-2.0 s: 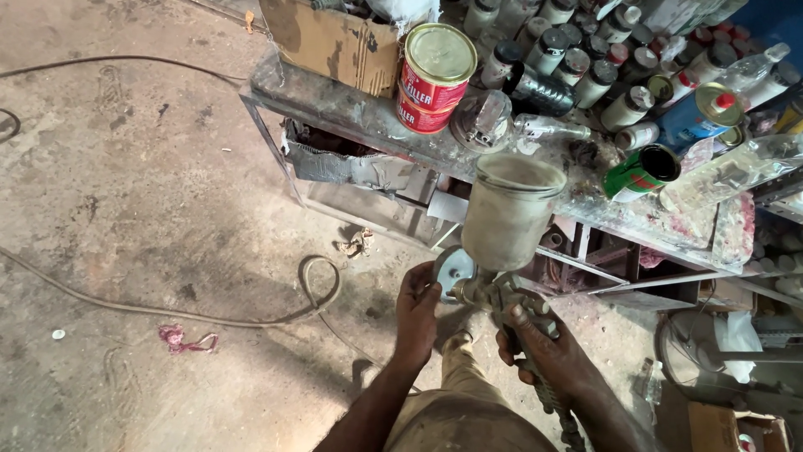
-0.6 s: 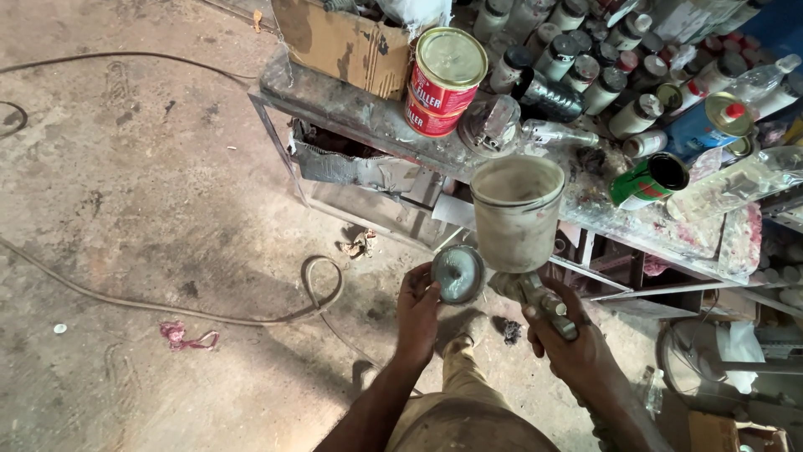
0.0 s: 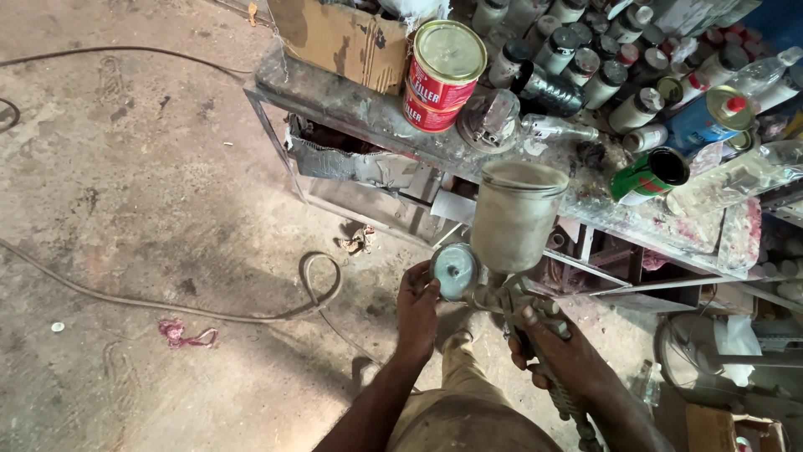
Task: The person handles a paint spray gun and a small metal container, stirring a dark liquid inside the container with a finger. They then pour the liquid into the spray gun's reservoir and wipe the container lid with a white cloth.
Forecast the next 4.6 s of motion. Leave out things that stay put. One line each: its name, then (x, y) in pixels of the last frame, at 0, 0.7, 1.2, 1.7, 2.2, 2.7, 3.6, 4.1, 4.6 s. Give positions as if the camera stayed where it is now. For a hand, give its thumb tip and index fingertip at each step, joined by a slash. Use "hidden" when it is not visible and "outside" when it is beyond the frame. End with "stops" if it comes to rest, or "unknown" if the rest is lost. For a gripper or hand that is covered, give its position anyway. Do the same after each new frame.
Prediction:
paint spray gun with cup: (512, 260) (520, 243) (492, 229) (481, 258) (482, 230) (500, 251) (560, 271) hidden hidden
round grey cup lid: (454, 270) (455, 272) (464, 278) (445, 270) (455, 273) (451, 269) (494, 248) (545, 172) (538, 183)
left hand: (435, 283)/(432, 266) (431, 279)/(428, 267) (437, 283)/(438, 270) (427, 278)/(423, 265) (430, 280)/(430, 265) (428, 276)/(427, 264) (475, 249)/(476, 238) (525, 169)/(522, 157) (519, 172)/(519, 172)
right hand: (528, 306)/(520, 342) (522, 292)/(544, 271) (503, 284)/(517, 255) (505, 305)/(509, 282) (502, 282)/(514, 250) (521, 305)/(528, 276) (580, 329)/(578, 301) unknown

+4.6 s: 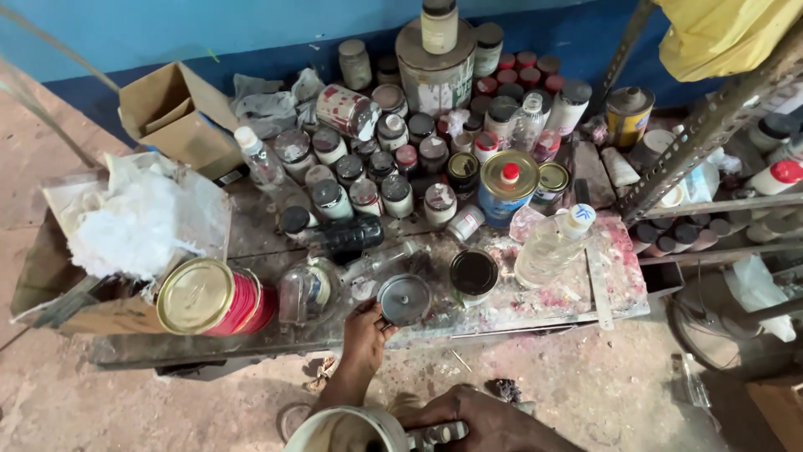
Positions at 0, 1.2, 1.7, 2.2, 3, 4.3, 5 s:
round grey cup lid: (404, 300) (361, 304) stops
small wad of white cloth: hidden hidden hidden hidden (195, 345) (199, 299) (177, 338)
plastic bag of white cotton waste: (144, 223) (144, 223) (144, 223) (144, 223) (95, 246) (85, 254) outside
left hand: (377, 304)/(382, 298) (324, 303)/(325, 280) (178, 369)/(165, 359) (165, 367)/(138, 362) (199, 357)/(194, 346) (198, 360)/(189, 346) (172, 410)/(168, 410)

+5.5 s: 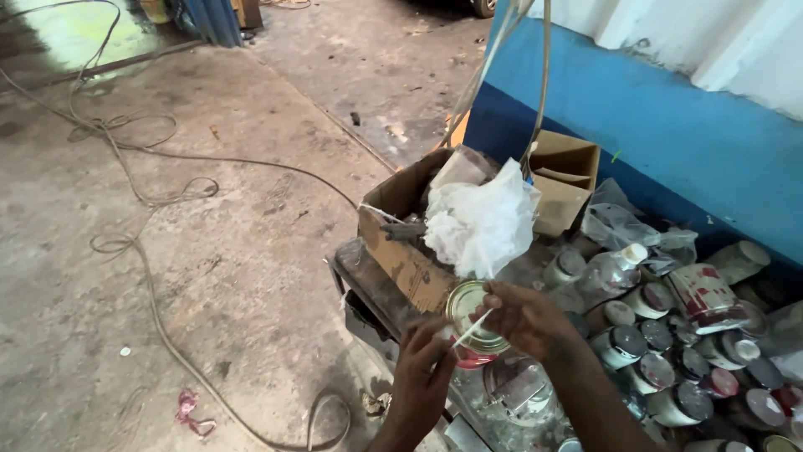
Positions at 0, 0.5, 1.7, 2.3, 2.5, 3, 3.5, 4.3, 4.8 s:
small wad of white cloth: (468, 330) hidden (549, 415) outside outside outside outside outside outside
plastic bag of white cotton waste: (483, 223) (511, 208) (572, 213) stops
left hand: (453, 351)/(452, 354) (444, 329)/(445, 333) (569, 426)/(572, 409) (551, 449)/(545, 433) (551, 444)/outside outside outside (587, 447)/outside outside
right hand: (498, 287)/(482, 288) (541, 196)/(545, 197) outside outside outside outside outside outside outside

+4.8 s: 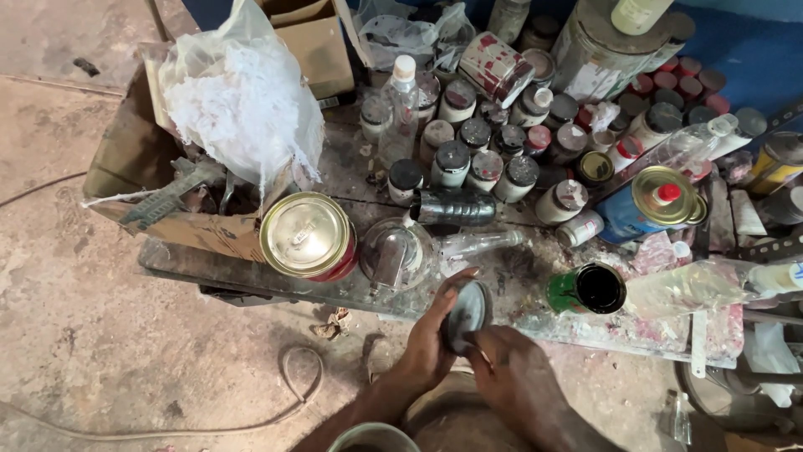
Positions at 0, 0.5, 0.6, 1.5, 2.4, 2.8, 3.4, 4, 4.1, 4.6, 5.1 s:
round grey cup lid: (468, 318) (474, 318) (478, 322) (471, 337) (475, 324) (480, 321) (493, 342) (498, 329) (500, 328) (498, 323) (501, 343)
small wad of white cloth: (467, 340) (589, 272) (544, 288) hidden hidden hidden hidden hidden hidden (508, 367) hidden
left hand: (447, 290)/(473, 275) (427, 280)/(482, 282) (429, 280)/(489, 287) (437, 283)/(496, 303) (449, 291)/(487, 291) (495, 350)/(487, 285) (451, 292)/(515, 313) (465, 308)/(501, 299) (473, 322)/(496, 289) (514, 397)/(498, 288) (455, 294)/(526, 324)
right hand: (483, 341)/(475, 324) (611, 276)/(594, 259) (564, 292)/(566, 263) (484, 319)/(472, 297) (497, 324)/(490, 303) (504, 331)/(510, 327) (499, 320)/(496, 302) (510, 327)/(502, 304) (510, 329)/(504, 314) (496, 352)/(492, 353) (509, 320)/(503, 302)

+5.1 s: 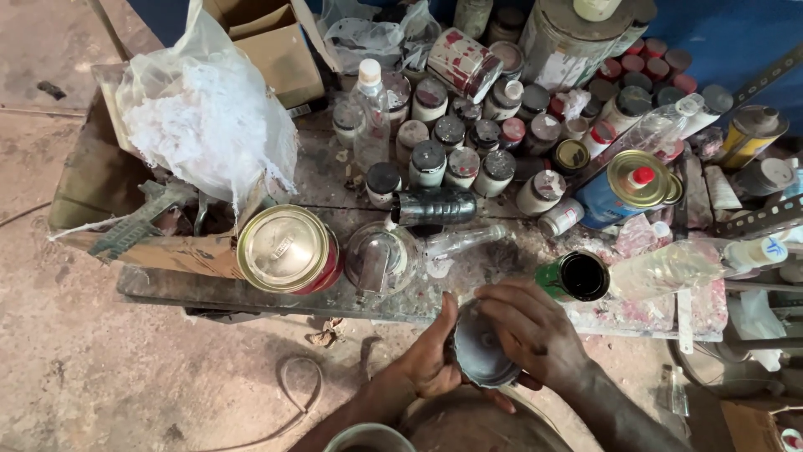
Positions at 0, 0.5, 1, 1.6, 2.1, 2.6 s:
round grey cup lid: (484, 343) (485, 334) (483, 330) (481, 332) (471, 320) (483, 327)
small wad of white cloth: hidden hidden hidden (524, 351) (578, 332) (533, 317)
left hand: (441, 294)/(515, 318) (459, 317)/(489, 302) (479, 347)/(489, 287) (496, 355)/(499, 288) (418, 298)/(482, 266) (434, 306)/(492, 279)
right hand: (496, 317)/(489, 299) (502, 313)/(497, 303) (507, 328)/(512, 328) (516, 334)/(517, 337) (597, 330)/(581, 301) (540, 336)/(542, 308)

